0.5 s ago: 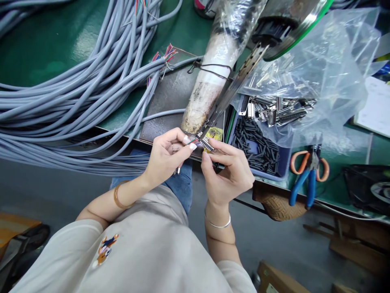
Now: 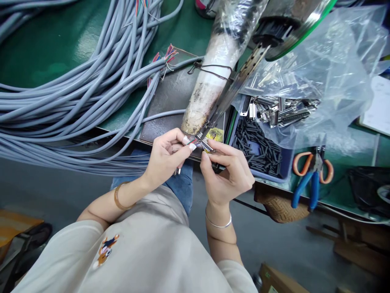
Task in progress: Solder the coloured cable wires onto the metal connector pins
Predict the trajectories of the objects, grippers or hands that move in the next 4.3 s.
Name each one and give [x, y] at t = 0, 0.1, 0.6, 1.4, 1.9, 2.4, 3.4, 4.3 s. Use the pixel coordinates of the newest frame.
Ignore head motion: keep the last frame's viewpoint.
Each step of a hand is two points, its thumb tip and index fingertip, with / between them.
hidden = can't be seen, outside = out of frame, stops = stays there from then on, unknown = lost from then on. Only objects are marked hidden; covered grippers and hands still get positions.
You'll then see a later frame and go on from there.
left hand: [204, 148]/[185, 149] [205, 147]/[185, 149] [205, 148]/[185, 150] [203, 148]/[186, 149] [201, 150]/[188, 151] [198, 154]/[185, 153] [199, 147]/[187, 150] [200, 149]/[190, 152]
right hand: [202, 152]/[204, 158] [202, 151]/[204, 157] [202, 153]/[205, 161] [201, 150]/[204, 156] [199, 154]/[201, 159] [220, 162]/[230, 161] [205, 154]/[207, 160] [207, 155]/[210, 162]

